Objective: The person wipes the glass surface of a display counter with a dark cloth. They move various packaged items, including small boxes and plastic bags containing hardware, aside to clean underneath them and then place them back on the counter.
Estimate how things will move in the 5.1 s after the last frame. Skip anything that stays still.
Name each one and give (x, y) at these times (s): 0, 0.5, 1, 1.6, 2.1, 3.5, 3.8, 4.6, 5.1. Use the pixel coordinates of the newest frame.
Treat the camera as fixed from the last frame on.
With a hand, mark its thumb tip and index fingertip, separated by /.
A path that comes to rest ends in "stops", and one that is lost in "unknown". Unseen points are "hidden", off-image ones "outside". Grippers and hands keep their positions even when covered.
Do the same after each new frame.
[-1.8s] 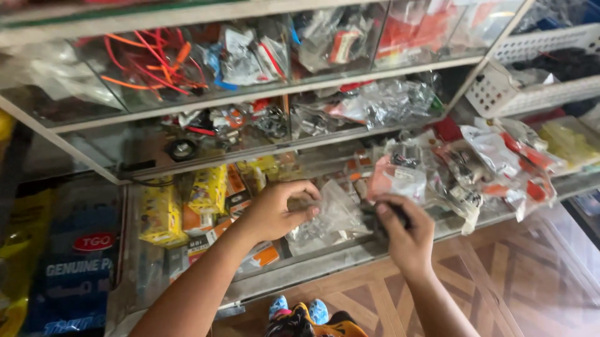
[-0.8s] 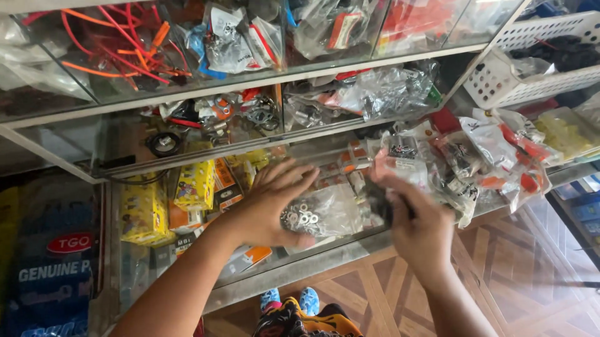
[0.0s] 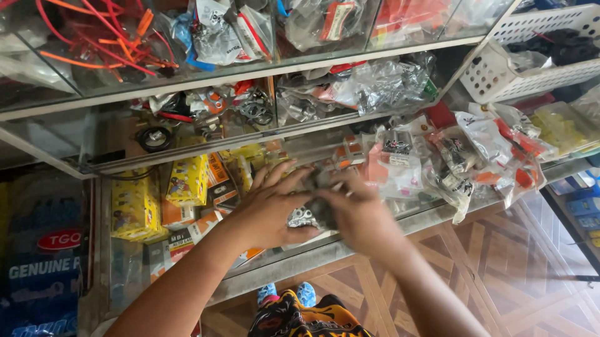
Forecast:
dark cloth: (323, 198) (347, 200) (329, 212) (408, 222) (374, 212) (292, 191) (354, 232) (432, 175) (375, 239)
clear bag of metal washers: (305, 215) (314, 213) (305, 218) (312, 193) (299, 183) (279, 202) (292, 182) (414, 136) (418, 146)
left hand: (315, 237)/(320, 193) (315, 234)/(319, 190) (313, 240)/(319, 193) (304, 214)/(311, 185) (300, 177)/(304, 177) (278, 163)/(290, 183) (266, 152)/(291, 165) (150, 110)/(127, 92) (122, 63)/(79, 58)
right hand: (342, 208)/(319, 192) (358, 206)/(347, 192) (332, 215)/(327, 207) (398, 222)/(398, 211) (362, 215)/(362, 201) (283, 234)/(282, 196) (334, 231)/(330, 218) (409, 166)/(427, 151) (355, 227)/(354, 219)

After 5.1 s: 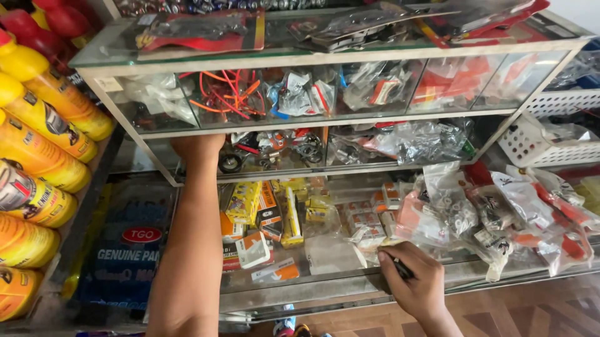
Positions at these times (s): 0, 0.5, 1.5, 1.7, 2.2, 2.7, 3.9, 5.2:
dark cloth: (401, 269) (394, 261) (397, 233) (336, 231) (352, 257) (337, 218) (356, 232) (396, 259)
white and orange packet of metal parts: hidden (228, 144) (343, 227) (329, 231) (344, 235) (335, 240) (338, 239) (346, 236)
left hand: (220, 109)/(195, 104) (196, 134)/(192, 132) (345, 242)/(346, 211) (338, 267)/(348, 220) (340, 276)/(349, 205) (341, 274)/(353, 208) (348, 270)/(350, 205) (332, 277)/(360, 213)
right hand: (383, 255)/(383, 248) (380, 249)/(381, 244) (408, 208)/(406, 205) (340, 226)/(336, 220) (379, 291)/(356, 268) (348, 231)/(342, 221) (345, 229)/(346, 223) (399, 267)/(398, 260)

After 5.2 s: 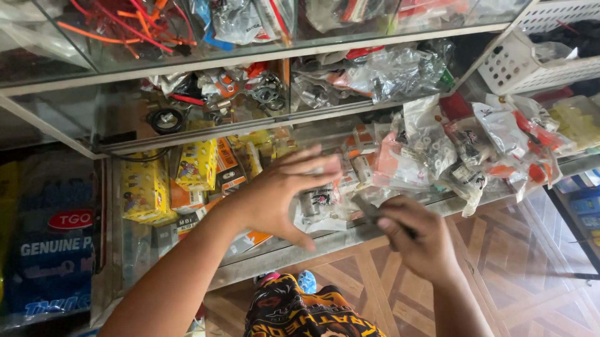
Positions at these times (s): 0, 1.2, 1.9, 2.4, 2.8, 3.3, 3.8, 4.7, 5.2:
dark cloth: (377, 215) (383, 208) (330, 181) (337, 192) (333, 188) (335, 192) (328, 184) (369, 204) (370, 209)
white and orange packet of metal parts: (322, 199) (321, 197) (308, 184) (320, 185) (325, 177) (326, 180) (317, 188) (331, 192) (315, 176)
left hand: (309, 247)/(336, 171) (329, 186)/(317, 146) (317, 225)/(324, 154) (320, 227)/(319, 153) (314, 221)/(307, 167) (319, 224)/(321, 153) (321, 224)/(318, 167) (335, 214)/(331, 167) (305, 171)/(309, 170)
right hand: (380, 224)/(379, 217) (385, 205)/(385, 203) (318, 194)/(316, 175) (324, 201)/(322, 187) (324, 199)/(325, 185) (326, 203)/(327, 187) (321, 200)/(322, 187) (353, 203)/(364, 179) (358, 212)/(374, 167)

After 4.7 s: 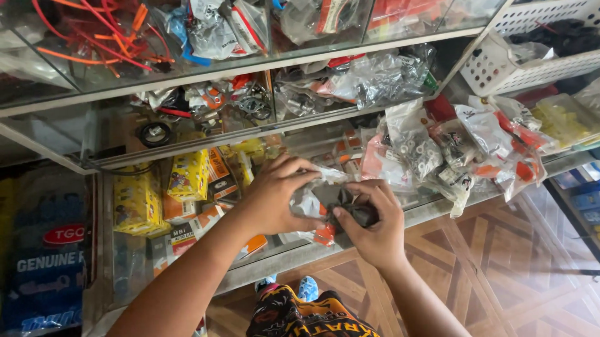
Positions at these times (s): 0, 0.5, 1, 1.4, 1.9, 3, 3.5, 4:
dark cloth: (354, 212) (353, 217) (344, 216) (381, 194) (333, 235) (343, 225) (347, 232) (343, 242)
white and orange packet of metal parts: (317, 201) (303, 186) (317, 175) (309, 174) (311, 155) (319, 178) (321, 167) (324, 174)
left hand: (321, 224)/(317, 177) (293, 182)/(297, 180) (299, 185)/(305, 176) (291, 177)/(291, 171) (291, 163)/(295, 158) (300, 173)/(299, 161) (317, 212)/(318, 172) (315, 204)/(316, 171)
right hand: (339, 211)/(349, 188) (342, 220)/(356, 176) (336, 187)/(332, 185) (365, 189)/(359, 185) (325, 204)/(320, 212) (327, 220)/(328, 178) (336, 208)/(348, 162) (338, 213)/(353, 167)

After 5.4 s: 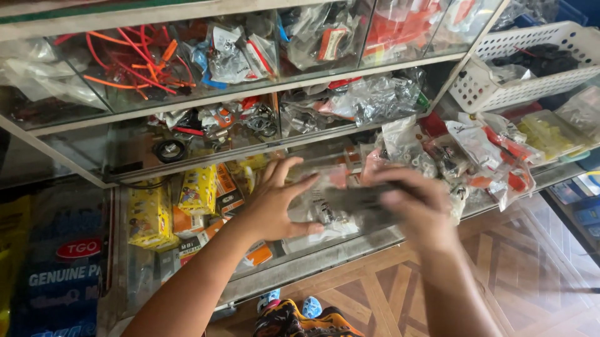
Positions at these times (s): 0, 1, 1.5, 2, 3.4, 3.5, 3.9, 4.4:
dark cloth: (367, 203) (388, 249) (391, 192) (325, 215) (438, 164) (444, 176) (361, 234) (350, 235)
white and orange packet of metal parts: (328, 202) (337, 201) (337, 201) (337, 201) (434, 140) (432, 145) (437, 146) (437, 146)
left hand: (319, 232)/(318, 178) (327, 230)/(326, 177) (326, 184)/(328, 137) (340, 250)/(326, 158) (204, 247)/(193, 239) (202, 247)/(187, 235) (235, 117)/(220, 117) (181, 94)/(182, 86)
right hand: (389, 199)/(379, 182) (402, 232)/(398, 234) (405, 167)/(402, 161) (336, 243)/(324, 214) (424, 168)/(443, 144) (419, 183)/(442, 150) (344, 227)/(340, 219) (338, 230)/(338, 223)

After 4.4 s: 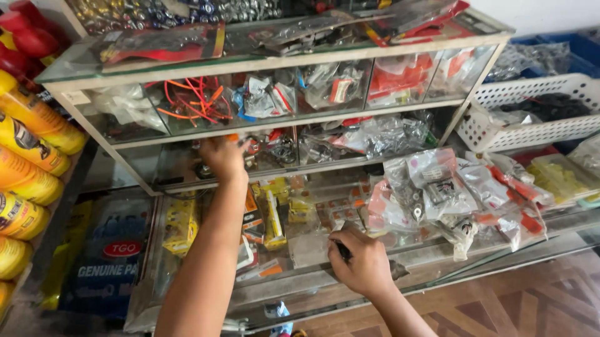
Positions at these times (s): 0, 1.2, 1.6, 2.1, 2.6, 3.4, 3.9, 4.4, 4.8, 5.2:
dark cloth: (343, 251) (379, 211) (321, 246) (323, 262) (318, 257) (324, 267) (387, 310) (389, 256) (332, 243) (312, 231)
white and orange packet with black ring: (231, 141) (320, 257) (315, 264) (316, 249) (315, 255) (318, 253) (322, 255) (318, 232) (312, 234) (310, 232)
left hand: (220, 127)/(221, 121) (320, 268)/(303, 229) (317, 277)/(304, 229) (303, 274)/(308, 225) (318, 295)/(310, 225) (319, 294)/(311, 221) (315, 324)/(332, 257) (323, 225)/(305, 191) (318, 261)/(312, 216) (319, 263)/(303, 214)
right hand: (333, 246)/(333, 239) (391, 209)/(402, 186) (327, 278)/(315, 247) (328, 258)/(325, 233) (316, 272)/(315, 243) (327, 287)/(320, 267) (388, 310)/(379, 291) (395, 252)/(398, 230) (334, 239)/(333, 221) (317, 234)/(315, 224)

